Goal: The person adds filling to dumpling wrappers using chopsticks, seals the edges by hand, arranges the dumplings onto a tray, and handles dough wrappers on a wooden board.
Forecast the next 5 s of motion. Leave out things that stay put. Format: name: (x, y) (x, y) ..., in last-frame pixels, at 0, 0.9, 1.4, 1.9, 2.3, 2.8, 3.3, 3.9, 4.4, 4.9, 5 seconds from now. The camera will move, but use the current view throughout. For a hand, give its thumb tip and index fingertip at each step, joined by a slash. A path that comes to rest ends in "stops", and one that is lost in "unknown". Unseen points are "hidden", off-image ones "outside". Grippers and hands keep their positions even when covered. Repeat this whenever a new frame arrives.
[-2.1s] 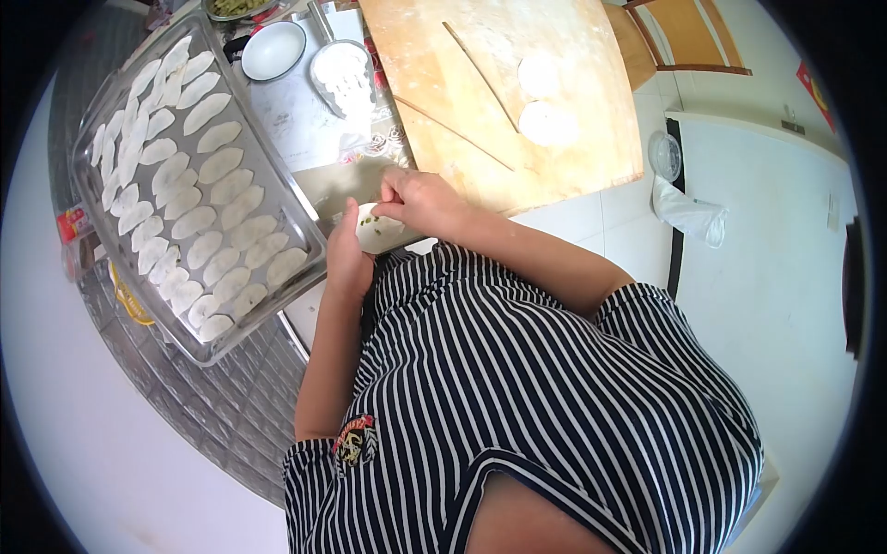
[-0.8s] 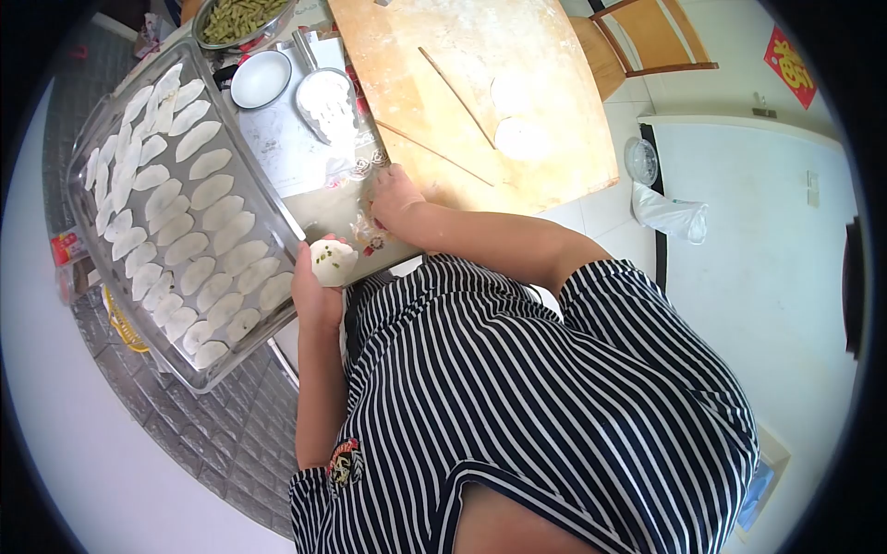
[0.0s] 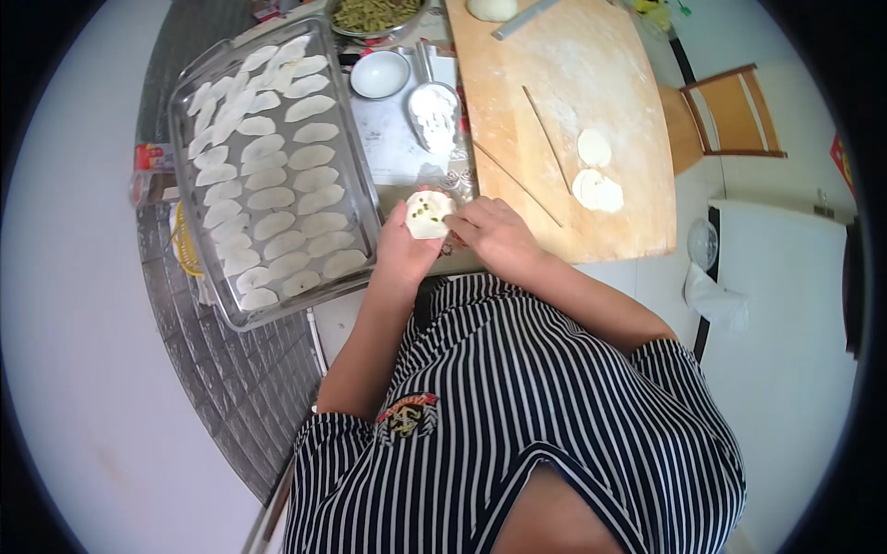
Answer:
filled dumpling wrapper: (430, 215) (541, 260) (523, 302) (474, 302) (391, 304) (305, 245) (284, 226) (304, 223) (306, 227) (325, 225) (307, 219)
left hand: (400, 201)/(427, 187) (528, 234)/(513, 199) (523, 258)/(519, 233) (493, 265)/(498, 240) (451, 242)/(466, 222) (384, 209)/(420, 185) (339, 190)/(384, 167) (352, 194)/(374, 164) (371, 215)/(380, 194) (317, 224)/(334, 215) (285, 226)/(298, 214)
right hand: (468, 237)/(455, 220) (537, 243)/(531, 234) (515, 258)/(528, 251) (474, 254)/(490, 240) (450, 244)/(458, 238) (417, 196)/(417, 214) (377, 189)/(386, 201) (387, 191)/(401, 206) (379, 212)/(400, 223) (380, 216)/(382, 218) (397, 207)/(401, 208)

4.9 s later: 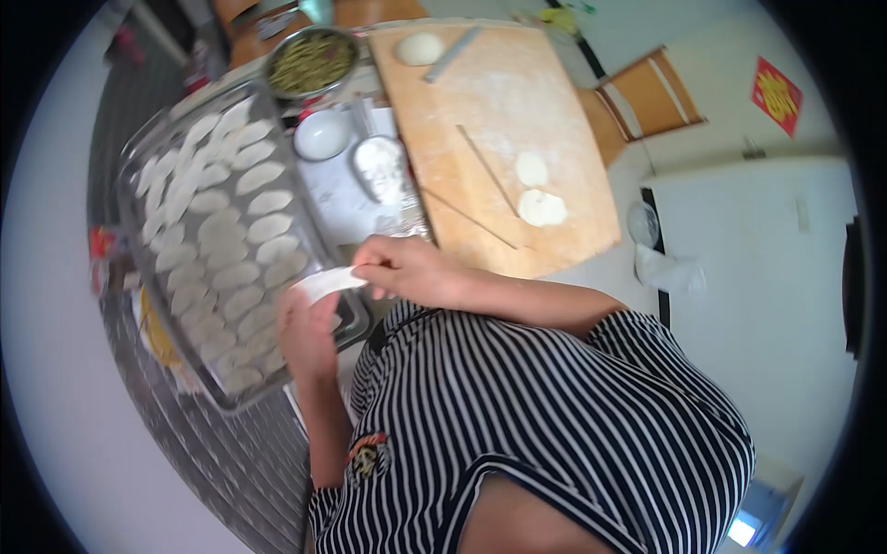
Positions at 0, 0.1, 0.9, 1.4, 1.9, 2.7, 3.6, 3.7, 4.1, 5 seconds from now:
filled dumpling wrapper: (328, 284) (293, 284) (285, 252) (361, 226) hidden hidden hidden hidden hidden hidden
round dough wrapper: (545, 209) (545, 209) (545, 209) (548, 214) (551, 216) (559, 221) (571, 220) (562, 213) (560, 228) (593, 195)
left hand: (298, 288)/(309, 277) (263, 297)/(271, 283) (274, 278)/(253, 269) (527, 213)/(525, 206) (548, 215)/(549, 200) (557, 217)/(550, 215) (557, 200)/(573, 201) (544, 199)/(573, 196) (564, 209)/(564, 200) (531, 232)/(527, 228)
right hand: (361, 269)/(362, 271) (375, 258)/(377, 258) (551, 210)/(558, 208) (562, 213)/(560, 215) (558, 211)/(561, 210) (564, 222)/(559, 219) (589, 197)/(574, 205) (592, 194)/(574, 202) (586, 204)/(568, 208) (590, 205)/(591, 206)

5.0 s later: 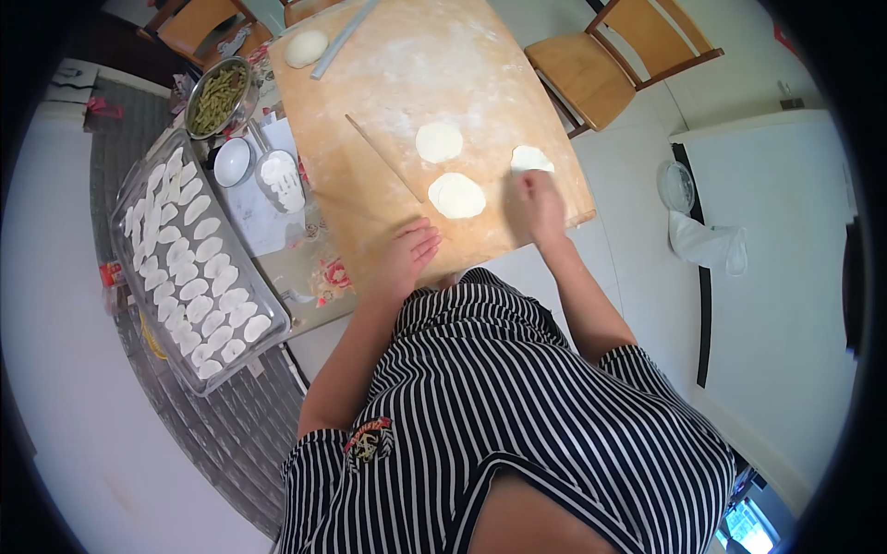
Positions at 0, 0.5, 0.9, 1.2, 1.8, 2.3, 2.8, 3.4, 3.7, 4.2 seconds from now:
round dough wrapper: (456, 195) (459, 204) (462, 204) (462, 205) (458, 219) (458, 228) (485, 258) (506, 146) stops
round dough wrapper: (439, 141) (439, 141) (439, 141) (439, 141) (439, 141) (439, 141) (439, 141) (435, 141) (426, 152) (456, 197)
left hand: (421, 229)/(428, 221) (442, 226)/(441, 204) (445, 224)/(445, 190) (446, 225)/(447, 192) (457, 232)/(455, 201) (451, 212)/(448, 205) (450, 219)/(454, 213) (398, 227)/(404, 219) (377, 241)/(380, 232) (327, 240)/(329, 231)
right hand: (517, 181)/(521, 182) (457, 198)/(458, 185) (466, 195)/(470, 187) (466, 189)/(471, 186) (483, 225)/(489, 218) (466, 215)/(457, 199) (489, 241)/(484, 232) (447, 137)/(458, 128) (434, 142)/(445, 137) (490, 193)/(503, 200)

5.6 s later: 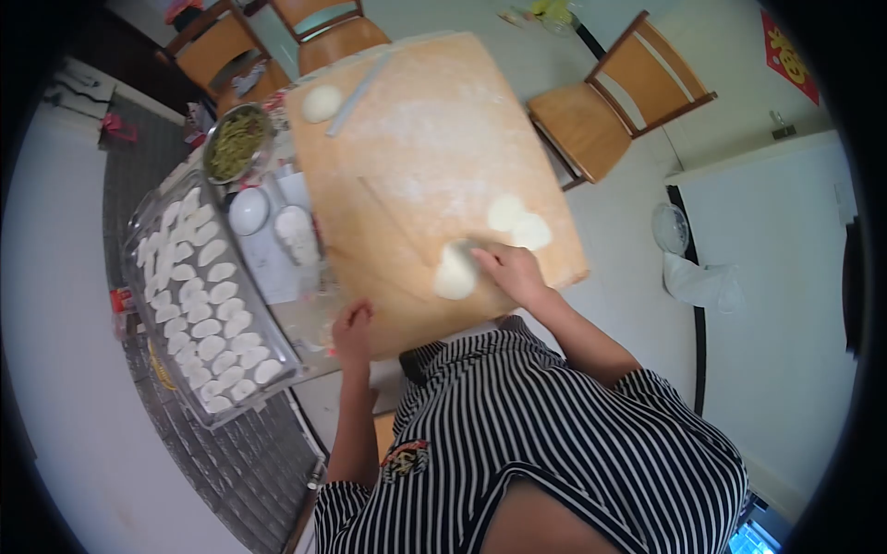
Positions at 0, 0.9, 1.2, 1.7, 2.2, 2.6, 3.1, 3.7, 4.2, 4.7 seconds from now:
long metal knife: (358, 94) (358, 94) (358, 94) (358, 94) (358, 94) (361, 110) (327, 134) (294, 153) (319, 177) (319, 177)
left hand: (365, 310)/(368, 302) (502, 227)/(473, 221) (508, 207)/(475, 221) (503, 204)/(470, 220) (489, 189)/(469, 217) (482, 196)/(474, 227) (476, 200)/(465, 235) (478, 199)/(463, 237) (518, 278)/(489, 296) (578, 401)/(566, 421)
right hand: (480, 259)/(492, 264) (574, 211)/(568, 207) (586, 158)/(578, 161) (552, 160)/(546, 164) (424, 81)/(406, 74) (390, 84)/(377, 80) (361, 130)/(371, 131) (326, 155)/(316, 150) (515, 174)/(500, 172) (477, 234)/(460, 227)

